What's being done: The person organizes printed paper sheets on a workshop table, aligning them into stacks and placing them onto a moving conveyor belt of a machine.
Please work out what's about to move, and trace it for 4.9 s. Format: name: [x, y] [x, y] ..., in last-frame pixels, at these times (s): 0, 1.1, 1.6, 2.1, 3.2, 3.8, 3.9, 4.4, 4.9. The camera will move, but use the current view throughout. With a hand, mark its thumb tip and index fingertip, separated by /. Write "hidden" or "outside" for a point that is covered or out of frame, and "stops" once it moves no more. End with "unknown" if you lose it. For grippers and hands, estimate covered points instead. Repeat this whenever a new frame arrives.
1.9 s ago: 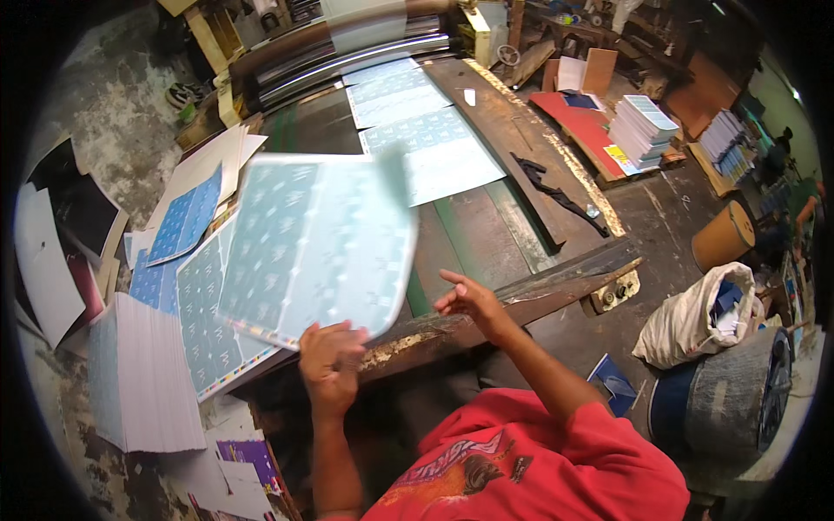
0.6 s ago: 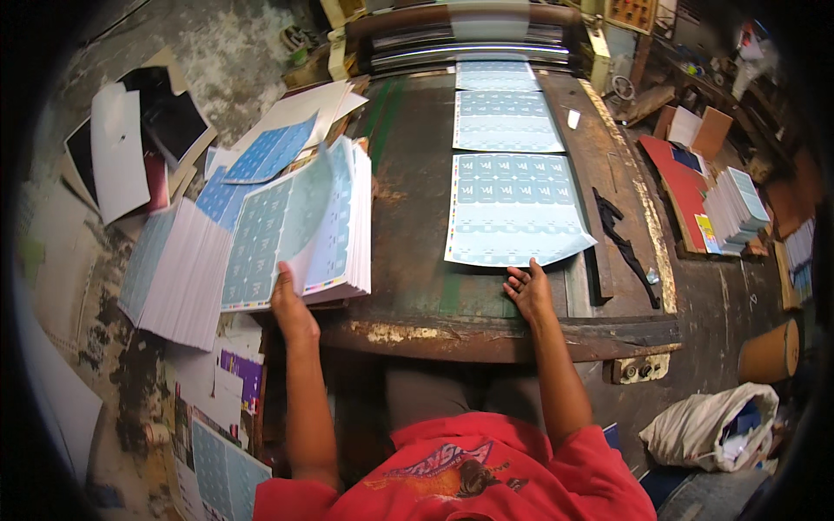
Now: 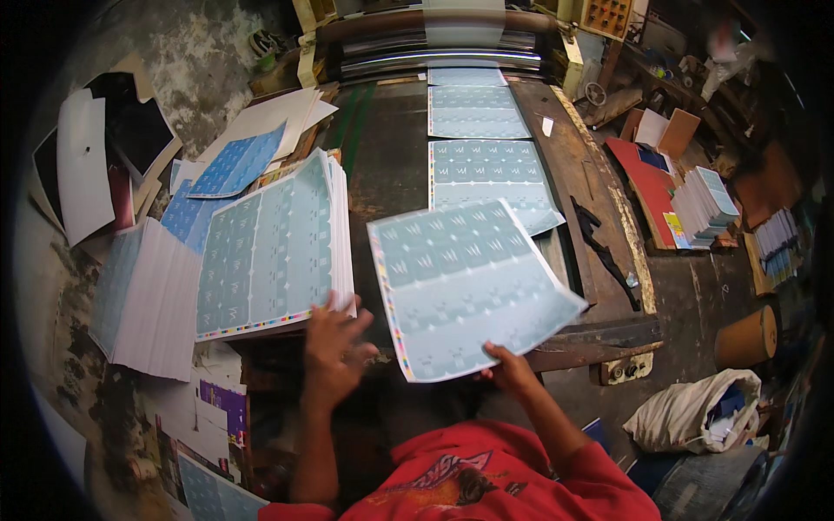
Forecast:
teal printed sheet: [467, 289] [499, 241] [477, 116] stops
teal printed sheet: [265, 254] [264, 249] [336, 241] [486, 314] [484, 256] [495, 193] stops
teal printed sheet: hidden hidden hidden [268, 254] [268, 245] [473, 301] [487, 306] [499, 328] [485, 274]
teal printed sheet: hidden hidden hidden hidden hidden [277, 249] [277, 249] [277, 249] [259, 256]
left hand: [380, 350]/[365, 318] [322, 306]/[319, 296] [384, 349]/[380, 340] [339, 320]/[318, 290] [258, 314]/[256, 303] [393, 377]/[387, 344] [364, 341]/[351, 310] [329, 317]/[314, 297] [295, 302]/[301, 298]
right hand: [488, 344]/[480, 344] [515, 290]/[498, 298] [510, 281]/[494, 280] [503, 372]/[492, 378] [501, 319]/[494, 317] [482, 347]/[471, 343] [491, 365]/[482, 366] [507, 399]/[495, 405] [534, 335]/[513, 343]

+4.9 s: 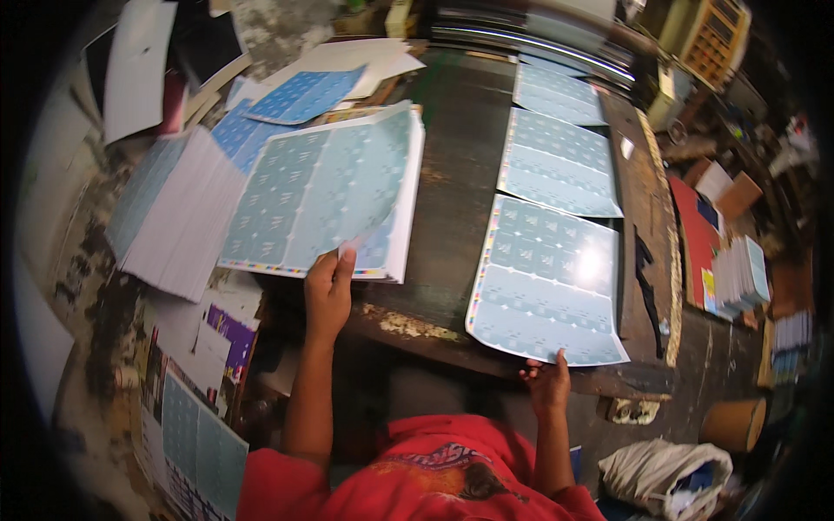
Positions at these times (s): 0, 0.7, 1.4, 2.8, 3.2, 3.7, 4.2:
teal printed sheet: [547, 280] [545, 129] stops
teal printed sheet: [317, 193] [523, 271] [539, 324] [529, 255] stops
bundle of teal printed sheets: hidden [132, 201] [132, 201] [155, 219] [175, 221] [309, 190] [318, 196]
left hand: [344, 252]/[351, 249] [205, 282]/[200, 251] [87, 262]/[117, 262] [175, 250]/[179, 247] [165, 283]/[168, 273] [289, 243]/[293, 239] [399, 303]/[374, 244]
right hand: [564, 352]/[541, 353] [563, 342]/[550, 338] [547, 397]/[534, 403] [271, 216]/[280, 216] [222, 210]/[231, 208] [376, 194]/[382, 197] [476, 236]/[475, 221]

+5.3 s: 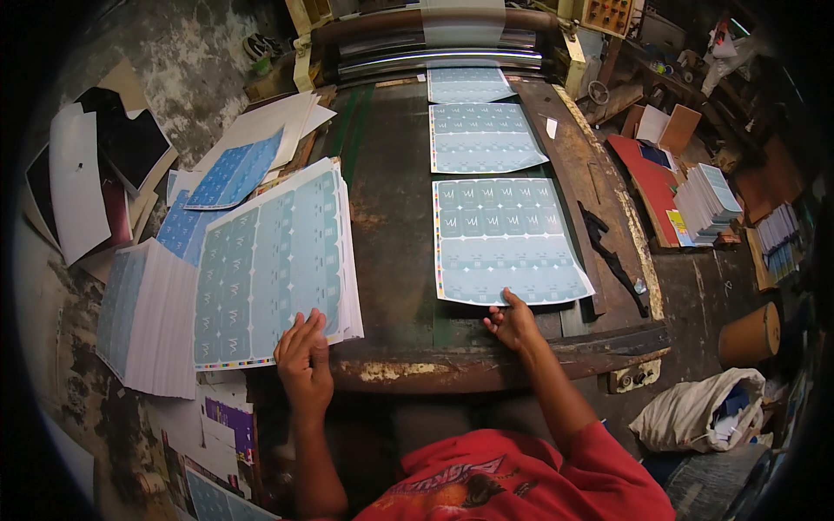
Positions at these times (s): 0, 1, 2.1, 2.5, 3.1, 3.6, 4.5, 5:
teal printed sheet: [506, 241] [498, 133] stops
teal printed sheet: [267, 271] [465, 276] [512, 249] [467, 107] stops
teal printed sheet: hidden [264, 271] [260, 266] [434, 284] [514, 337] [510, 296] [481, 148] [481, 148]
teal printed sheet: hidden hidden hidden [254, 282] [273, 274] [267, 278] [458, 308] [512, 347]
left hand: [320, 335]/[319, 317] [374, 360]/[352, 317] [298, 330]/[306, 322] [426, 419]/[420, 389] [321, 334]/[312, 316] [320, 327]/[310, 313] [425, 411]/[414, 376] [339, 339]/[321, 316]
right hand: [507, 288]/[494, 300] [499, 337]/[491, 342] [532, 315]/[530, 310] [516, 342]/[493, 336] [522, 402]/[508, 404] [536, 351]/[512, 362] [517, 356]/[503, 350] [523, 410]/[510, 414]

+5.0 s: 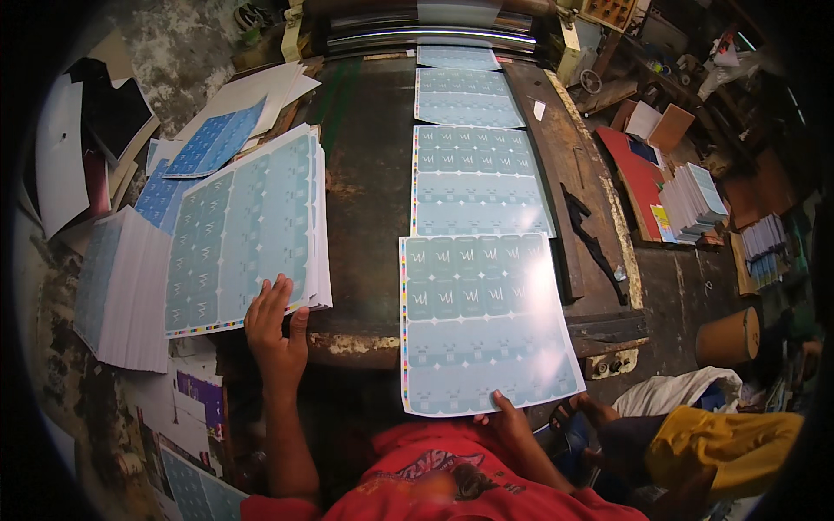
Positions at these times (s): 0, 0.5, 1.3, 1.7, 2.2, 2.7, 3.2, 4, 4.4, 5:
teal printed sheet: [485, 323] [486, 288] [468, 168] stops
teal printed sheet: [240, 241] [237, 239] [371, 241] [472, 295] [488, 308] [487, 298] [487, 259] [493, 143] stops
teal printed sheet: hidden hidden [237, 239] [237, 239] [237, 239] [237, 239] [237, 239] [244, 240] [335, 238] [497, 295]
left hand: [305, 308]/[289, 285] [287, 288]/[288, 279] [384, 380]/[383, 362] [337, 477]/[330, 462] [312, 472]/[304, 464] [317, 471]/[309, 465] [333, 471]/[325, 469] [292, 314]/[277, 283] [316, 349]/[330, 332] [297, 308]/[284, 283]
right hand: [496, 391]/[482, 396] [514, 354]/[490, 361] [516, 337]/[496, 319] [492, 358]/[483, 362] [496, 376]/[479, 382] [503, 366]/[479, 374] [508, 324]/[482, 332] [678, 483]/[577, 506] [453, 319]/[420, 314] [482, 363]/[465, 372]

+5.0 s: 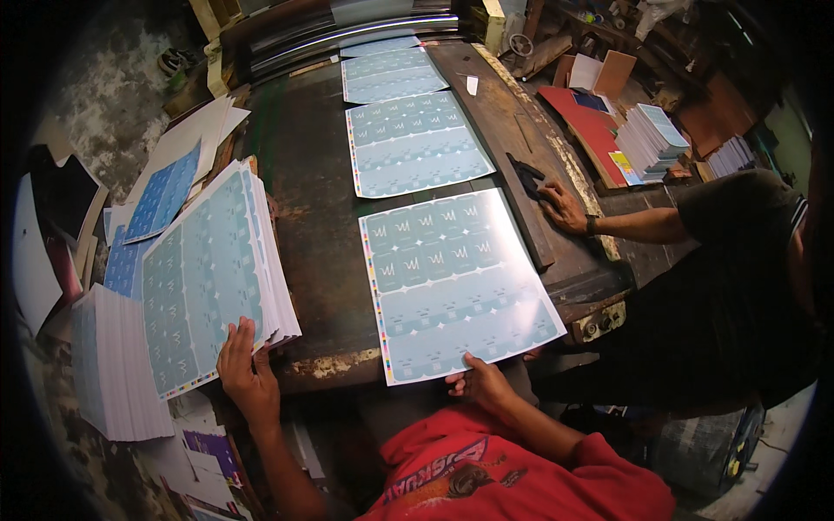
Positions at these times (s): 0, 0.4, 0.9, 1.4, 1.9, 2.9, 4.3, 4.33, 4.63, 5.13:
teal printed sheet: [456, 287] [440, 249] [398, 52] stops
teal printed sheet: [199, 287] [195, 282] [189, 290] [374, 283] [454, 304] [418, 137] stops
teal printed sheet: hidden hidden hidden [195, 290] [195, 290] [197, 287] [464, 293] [463, 290] [455, 251] [438, 120]
teal printed sheet: hidden hidden hidden hidden hidden hidden [201, 290] [201, 290] [196, 286] [184, 280]
left hand: [266, 343]/[250, 323] [245, 332]/[247, 321] [224, 336]/[234, 328] [376, 409]/[367, 378] [272, 339]/[249, 319] [252, 323]/[244, 314] [272, 342]/[254, 318] [270, 341]/[253, 320] [257, 338]/[253, 325] [207, 349]/[224, 335]
right hand: [467, 352]/[453, 364] [469, 309]/[451, 321] [460, 286]/[459, 280] [453, 323]/[440, 317] [480, 365]/[469, 367] [484, 307]/[479, 291] [466, 352]/[453, 360] [467, 350]/[454, 359] [472, 309]/[454, 320] [465, 296]/[467, 286]

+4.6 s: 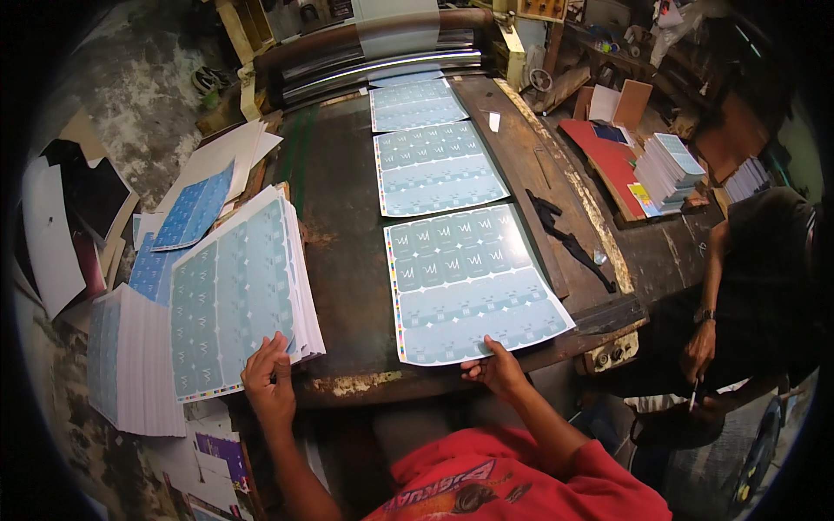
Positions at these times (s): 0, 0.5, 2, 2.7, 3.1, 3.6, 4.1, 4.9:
teal printed sheet: [472, 284] [418, 102] stops
teal printed sheet: [231, 300] [219, 293] [496, 302] [443, 213] stops
teal printed sheet: hidden hidden [236, 293] [232, 295] [418, 312] [483, 336] [476, 305] [465, 255]
teal printed sheet: hidden hidden hidden hidden [234, 302] [234, 302] [232, 303] [210, 298]
left hand: [285, 353]/[282, 341] [236, 358]/[253, 348] [275, 345]/[269, 334] [252, 357]/[263, 345] [399, 421]/[393, 401] [293, 353]/[286, 342] [282, 343]/[284, 340] [210, 357]/[216, 342]
right hand: [489, 339]/[471, 349] [482, 327]/[485, 318] [490, 360]/[474, 368] [496, 352]/[489, 340] [481, 362]/[470, 353] [500, 397]/[490, 401] [498, 362]/[483, 369] [500, 338]/[496, 326]

